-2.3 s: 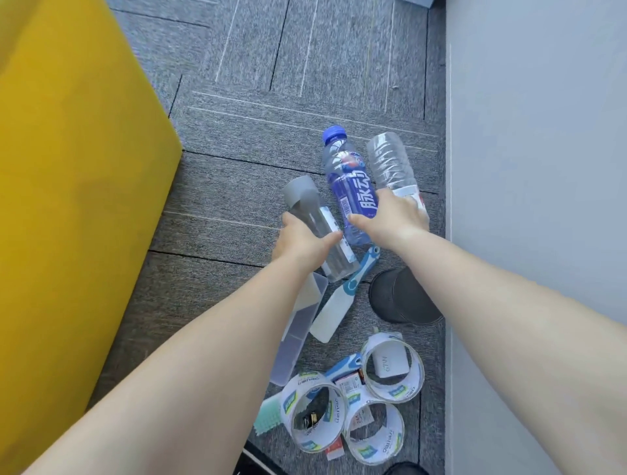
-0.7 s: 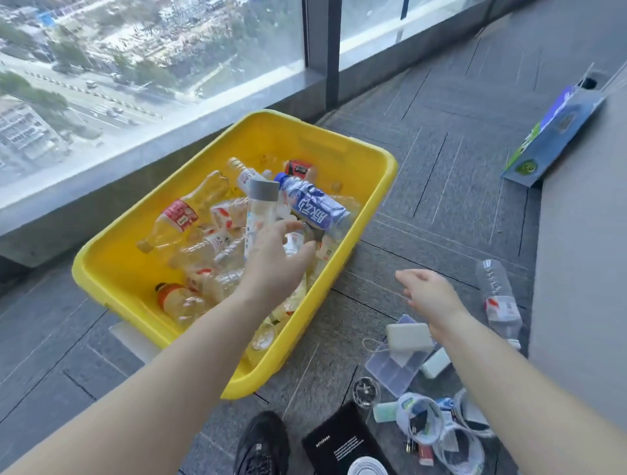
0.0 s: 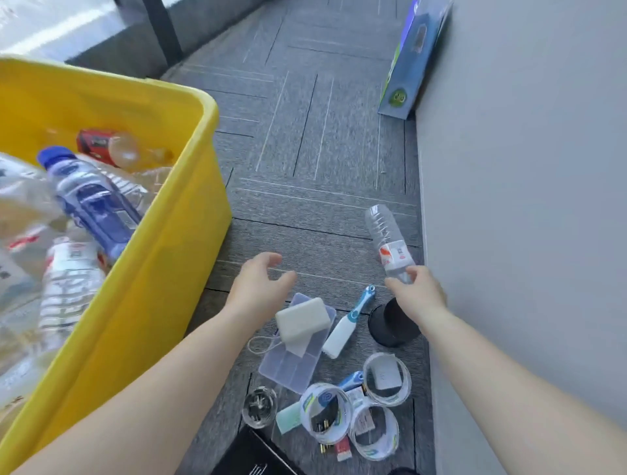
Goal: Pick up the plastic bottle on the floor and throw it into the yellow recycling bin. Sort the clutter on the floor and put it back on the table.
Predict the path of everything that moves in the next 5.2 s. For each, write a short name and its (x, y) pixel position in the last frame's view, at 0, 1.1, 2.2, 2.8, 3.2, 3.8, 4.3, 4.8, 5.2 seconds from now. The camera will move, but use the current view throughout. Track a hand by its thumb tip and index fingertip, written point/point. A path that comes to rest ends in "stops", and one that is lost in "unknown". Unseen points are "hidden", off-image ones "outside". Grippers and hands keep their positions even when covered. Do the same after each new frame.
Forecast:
clear water bottle with red and white label: (391, 245) (375, 239) (54, 96) (59, 213) stops
clear tape roll: (326, 412) (326, 412) (326, 412) (326, 412) (326, 412) (327, 412) (303, 410) (346, 397) (387, 388)
clear tape roll: (373, 431) (373, 431) (373, 431) (373, 431) (373, 431) (371, 428) (374, 428) (348, 406) (391, 400)
clear tape roll: (386, 378) (386, 378) (386, 378) (386, 378) (386, 378) (386, 378) (386, 378) (388, 382) (393, 403)
left hand: (292, 268)/(280, 251) (300, 350)/(271, 299) outside outside/(124, 424) outside/(227, 441) (316, 407)/(301, 389) (281, 398)/(284, 393) (320, 387)/(324, 382) (364, 383)/(364, 376)
right hand: (388, 277)/(402, 269) (374, 264)/(393, 250) outside/(74, 68) (313, 365)/(322, 348) (363, 439)/(374, 419) (360, 440)/(398, 405) (395, 419)/(397, 418) (406, 391)/(410, 391) (434, 375)/(399, 372)

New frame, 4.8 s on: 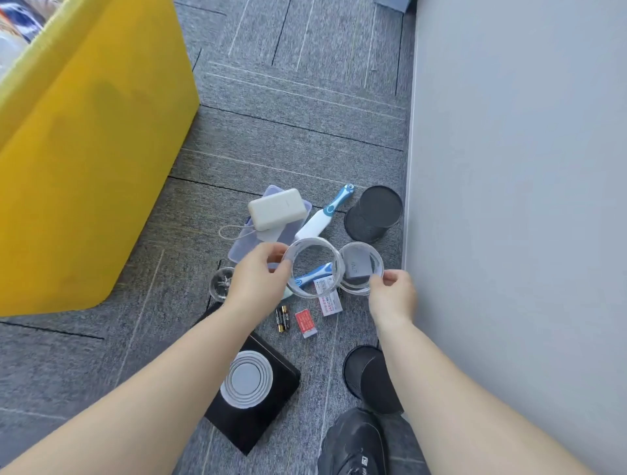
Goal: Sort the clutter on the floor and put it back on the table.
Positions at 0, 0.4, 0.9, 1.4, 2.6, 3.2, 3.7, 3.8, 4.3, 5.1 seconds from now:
clear tape roll: (313, 266) (357, 265) (366, 268) (368, 262) (165, 219) (154, 245) (152, 241) (154, 242) (148, 241) (148, 241)
clear tape roll: (315, 270) (359, 272) (366, 270) (370, 264) (170, 224) (161, 249) stops
clear tape roll: (359, 267) (361, 281) (366, 275) (371, 268) (181, 231) (174, 254) stops
left hand: (288, 255)/(292, 251) (334, 256)/(334, 251) (355, 232)/(350, 244) (360, 214)/(367, 238) (120, 197)/(174, 208) (106, 241)/(158, 239) (112, 237)/(152, 232) (111, 244)/(155, 238) (146, 261)/(167, 275) (248, 246)/(246, 245)
right hand: (375, 273)/(379, 273) (405, 252)/(370, 255) (396, 235)/(362, 249) (408, 231)/(363, 242) (164, 153)/(180, 202) (161, 178)/(189, 221) (168, 180)/(174, 216) (172, 182)/(169, 219) (262, 207)/(242, 232) (300, 222)/(294, 238)

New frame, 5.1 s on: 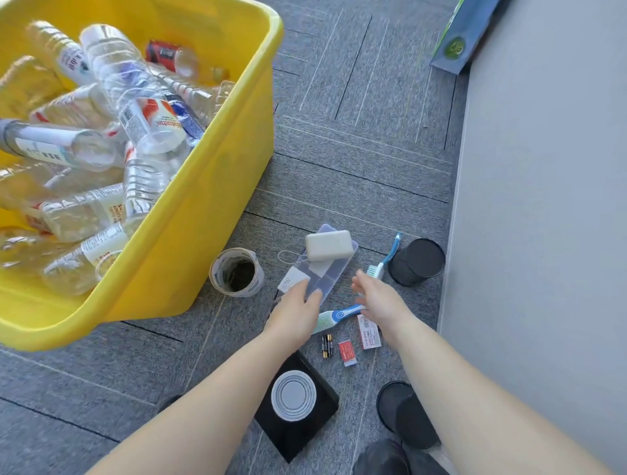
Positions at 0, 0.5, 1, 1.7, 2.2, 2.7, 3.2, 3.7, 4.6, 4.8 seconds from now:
black mesh pen holder: (416, 261) (416, 261) (415, 259) (335, 288) (265, 380) (258, 386) (263, 367) (260, 357) (258, 355) (269, 356)
blue-handled scrub brush: (333, 317) (333, 317) (333, 317) (333, 317) (333, 317) (333, 317) (329, 328) (320, 280) (283, 302) (288, 337)
left hand: (315, 288)/(310, 284) (327, 282)/(320, 271) (331, 269)/(323, 252) (311, 285)/(310, 284) (235, 422)/(243, 412) (246, 386)/(234, 358) (240, 362)/(239, 362) (235, 358)/(231, 359) (231, 362)/(226, 361) (242, 360)/(238, 359)
right hand: (357, 270)/(348, 281) (391, 262)/(405, 246) (404, 266)/(417, 236) (358, 282)/(351, 289) (328, 361)/(332, 371) (336, 351)/(340, 342) (331, 332)/(318, 312) (307, 275)/(322, 266) (268, 311)/(295, 297) (270, 343)/(292, 326)

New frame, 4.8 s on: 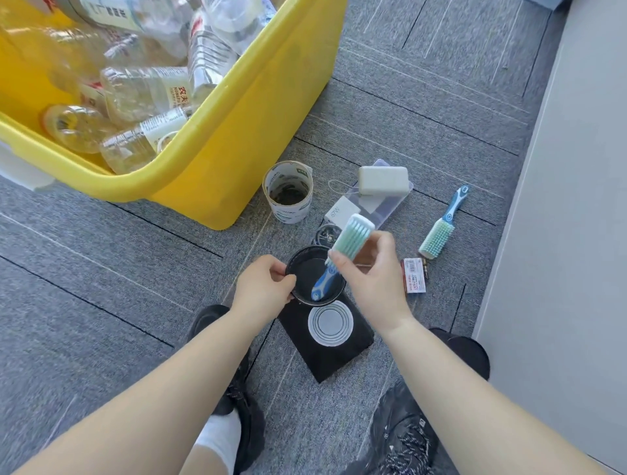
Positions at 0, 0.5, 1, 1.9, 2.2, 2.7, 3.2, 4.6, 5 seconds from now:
black mesh pen holder: (315, 275) (322, 266) (314, 263) (373, 216) (372, 212) (337, 223) (298, 276) stops
blue-handled scrub brush: (342, 255) (360, 223) (345, 291) (386, 231) (386, 227) (362, 225) (312, 294) (292, 299) (276, 282)
blue-handled scrub brush: (444, 223) (444, 223) (444, 223) (445, 217) (439, 212) (436, 159) (370, 238) (334, 253) (297, 267)
left hand: (290, 272)/(286, 271) (297, 259)/(294, 259) (293, 259)/(289, 258) (352, 208)/(348, 206) (351, 204)/(348, 202) (326, 238)/(316, 236) (289, 295)/(286, 300) (298, 300)/(277, 290) (265, 265)/(266, 271)
right hand: (330, 251)/(352, 239) (366, 193)/(371, 175) (326, 274)/(333, 260) (427, 230)/(448, 232) (422, 222)/(426, 224) (388, 185)/(413, 155) (328, 255)/(351, 236) (310, 272)/(321, 258) (315, 272)/(320, 259)

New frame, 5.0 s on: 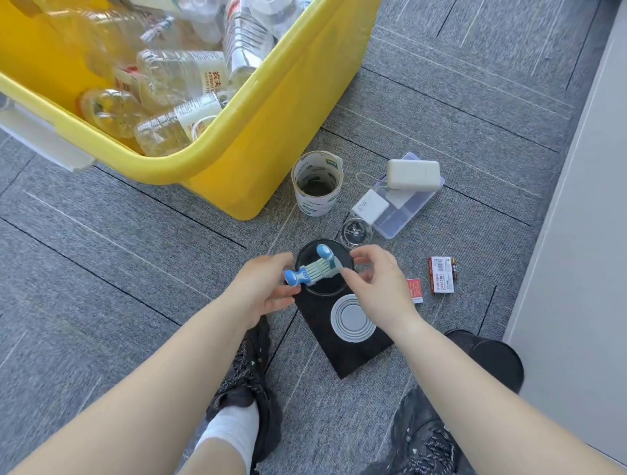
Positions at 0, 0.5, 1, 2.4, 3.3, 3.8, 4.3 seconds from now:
black mesh pen holder: (323, 267) (284, 241) (271, 226) stops
black mesh pen holder: (492, 361) (492, 361) (492, 361) (492, 361) (485, 367) (422, 282) (343, 270)
blue-handled scrub brush: (304, 275) (267, 259) (248, 234) stops
blue-handled scrub brush: (325, 261) (292, 248) (271, 219) stops
left hand: (293, 257)/(293, 263) (255, 257)/(260, 242) (248, 259)/(255, 244) (325, 289)/(327, 283) (392, 330)/(395, 329) (375, 277)/(377, 273) (323, 304)/(322, 302)
right hand: (344, 267)/(349, 253) (303, 245)/(299, 246) (306, 237)/(299, 229) (424, 287)/(440, 269) (455, 374)/(485, 327) (423, 276)/(438, 253) (421, 296)/(423, 292)

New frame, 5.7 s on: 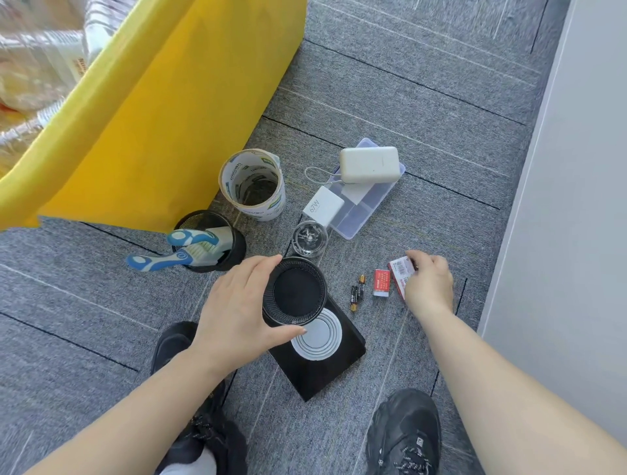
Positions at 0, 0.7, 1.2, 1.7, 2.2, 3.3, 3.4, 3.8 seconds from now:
black mesh pen holder: (295, 291) (297, 289) (291, 308) (289, 308) (279, 291) (292, 294) (294, 293) (322, 291)
small red eraser: (382, 283) (382, 283) (382, 283) (382, 283) hidden (342, 261) (326, 275) (320, 292)
pair of black and gold batteries: (357, 293) (357, 293) (358, 294) (345, 289) (335, 254) (283, 282) (285, 280) (310, 280)
single black and gold battery: hidden (420, 267) (364, 287) (345, 286) (339, 245) (291, 308) (293, 304) hidden
left hand: (304, 330)/(279, 256) (307, 327)/(283, 254) (301, 346)/(273, 274) (297, 349)/(270, 275) (295, 326)/(257, 256) (308, 329)/(274, 258) (309, 329)/(276, 258) (334, 327)/(306, 255)
right hand: (423, 274)/(411, 250) (419, 269)/(425, 261) (354, 294)/(368, 285) (343, 294)/(351, 280) (325, 261)/(329, 246) (336, 269)/(335, 256) (325, 282)/(317, 267) (384, 264)/(387, 260)

